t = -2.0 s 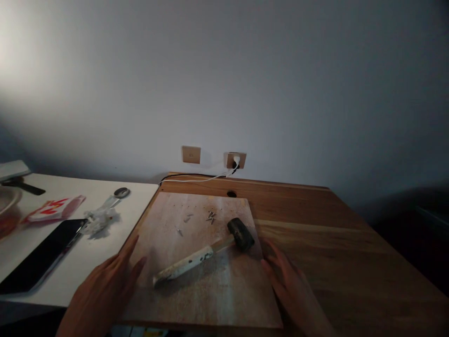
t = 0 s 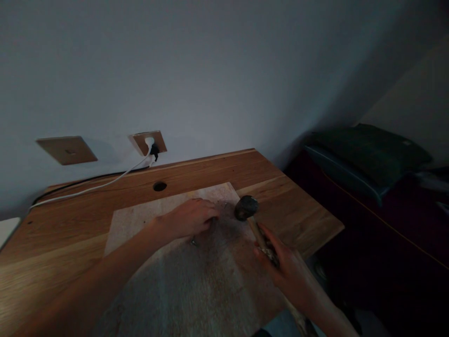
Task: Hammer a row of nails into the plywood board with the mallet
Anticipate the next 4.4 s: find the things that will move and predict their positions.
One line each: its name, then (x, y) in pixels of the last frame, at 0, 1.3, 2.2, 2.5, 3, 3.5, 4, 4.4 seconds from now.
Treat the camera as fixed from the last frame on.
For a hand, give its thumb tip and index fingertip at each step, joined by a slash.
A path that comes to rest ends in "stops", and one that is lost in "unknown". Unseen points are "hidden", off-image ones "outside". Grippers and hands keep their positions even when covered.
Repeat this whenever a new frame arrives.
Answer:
mallet with dark head and pale handle: (265, 248) (261, 239) (247, 228) (260, 228) (262, 229) (258, 232) (251, 233) (238, 228)
small steel nail: hidden hidden hidden hidden (210, 191) (211, 199) (210, 200) (209, 202)
left hand: (207, 219)/(216, 223) (217, 202)/(222, 193) (218, 204)/(220, 193) (222, 209)/(226, 202) (209, 194)/(214, 190) (204, 201)/(211, 200) (205, 203)/(212, 196) (205, 204)/(210, 193)
right hand: (258, 246)/(252, 225) (249, 228)/(244, 216) (238, 221)/(235, 206) (248, 219)/(245, 208) (251, 221)/(247, 209) (246, 223)/(244, 210) (239, 225)/(234, 211) (227, 223)/(223, 209)

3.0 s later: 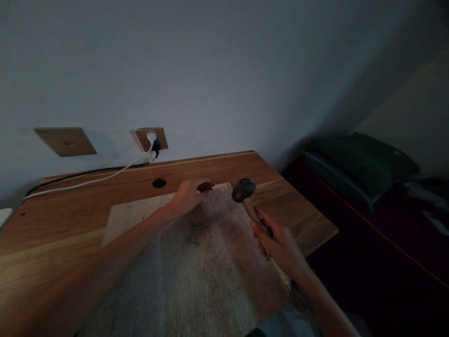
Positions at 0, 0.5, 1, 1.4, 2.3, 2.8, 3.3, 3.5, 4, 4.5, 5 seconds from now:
mallet with dark head and pale handle: (262, 229) (258, 233) (250, 234) (238, 228) (246, 236) (247, 237) (235, 234) (227, 229) (232, 231) (235, 232) (228, 234)
small steel nail: (210, 190) (211, 198) (210, 199) stops
left hand: (210, 194)/(215, 190) (204, 200)/(211, 199) (204, 202)/(212, 195) (205, 203)/(210, 192) (205, 228)/(206, 234) (194, 204)/(199, 203) (192, 205)/(200, 200) (193, 206)/(200, 192) (181, 224)/(186, 226) (177, 210)/(186, 209) (181, 207)/(185, 209)
right hand: (250, 222)/(247, 210) (246, 224)/(243, 210) (239, 225)/(234, 211) (227, 223)/(223, 208) (237, 232)/(233, 217) (237, 231)/(233, 218) (224, 229)/(219, 213) (217, 225)/(212, 208) (220, 225)/(216, 211) (224, 224)/(220, 212) (217, 229)/(213, 215)

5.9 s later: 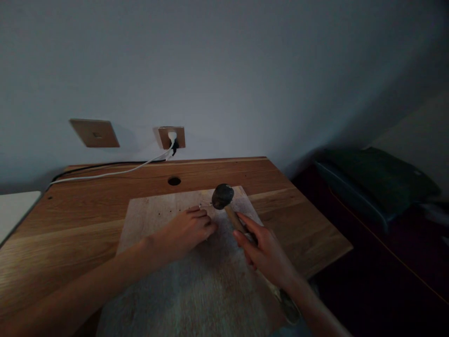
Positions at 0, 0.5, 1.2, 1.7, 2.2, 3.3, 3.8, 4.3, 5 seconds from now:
mallet with dark head and pale handle: (245, 238) (245, 238) (244, 238) (233, 235) (218, 236) (239, 237) (235, 237) (223, 237) (211, 235)
left hand: (206, 230)/(209, 233) (182, 208)/(189, 211) (186, 205)/(190, 208) (186, 206)/(190, 207) (184, 208)/(192, 195) (172, 211)/(178, 217) (176, 208)/(188, 209) (178, 209)/(184, 202) (176, 210)/(182, 199)

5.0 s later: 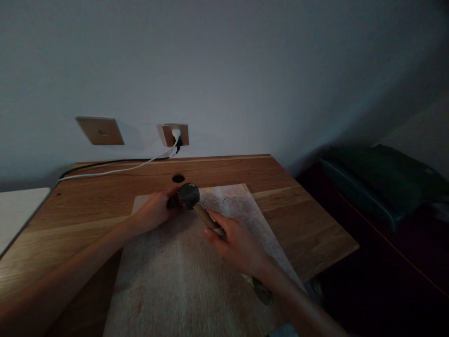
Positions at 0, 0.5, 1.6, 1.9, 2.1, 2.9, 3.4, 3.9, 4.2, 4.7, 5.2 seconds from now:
mallet with dark head and pale handle: (216, 232) (249, 228) (253, 230) (247, 231) (239, 231) (212, 233) (207, 235) (244, 225) (242, 229) (238, 230) (232, 231)
left hand: (180, 207)/(187, 196) (214, 230)/(217, 231) (204, 229)/(212, 228) (171, 208)/(175, 208) (173, 207)/(179, 206) (171, 209)/(178, 206) (170, 213)/(175, 191) (213, 243)/(215, 242) (176, 227)/(180, 232) (160, 210)/(164, 219) (159, 209)/(170, 206)
right hand: (206, 230)/(197, 217) (237, 221)/(232, 205) (242, 223)/(236, 207) (236, 224)/(232, 206) (227, 225)/(223, 207) (200, 229)/(196, 214) (195, 231)/(189, 214) (232, 218)/(230, 200) (231, 221)/(228, 204) (226, 223)/(223, 206) (221, 225)/(218, 206)

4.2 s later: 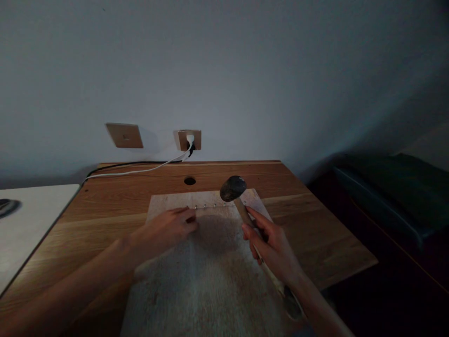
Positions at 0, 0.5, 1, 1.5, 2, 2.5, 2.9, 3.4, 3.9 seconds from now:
mallet with dark head and pale handle: (253, 232) (249, 232) (244, 233) (220, 233) (212, 235) (259, 261) (233, 262) (226, 266) (226, 266)
left hand: (188, 226)/(191, 231) (174, 208)/(177, 218) (173, 208)/(183, 206) (174, 212)/(181, 203) (172, 210)/(179, 196) (177, 212)/(181, 199) (177, 210)/(180, 198) (145, 230)/(163, 194) unknown
right hand: (242, 223)/(239, 207) (237, 224)/(233, 208) (232, 226)/(229, 208) (206, 232)/(201, 214) (195, 234)/(189, 217) (250, 248)/(240, 245) (232, 261)/(226, 256) (226, 324)/(224, 303) (257, 318)/(247, 296)

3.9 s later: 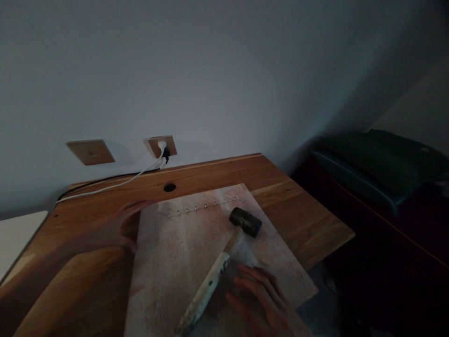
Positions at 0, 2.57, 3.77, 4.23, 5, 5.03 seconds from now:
small steel nail: (234, 198) (234, 198) (204, 209) hidden hidden hidden
right hand: (238, 316)/(227, 296) (257, 242)/(257, 237) (195, 211)/(196, 215) (187, 214)/(183, 217) (175, 218)/(173, 223) (175, 218)/(172, 223)

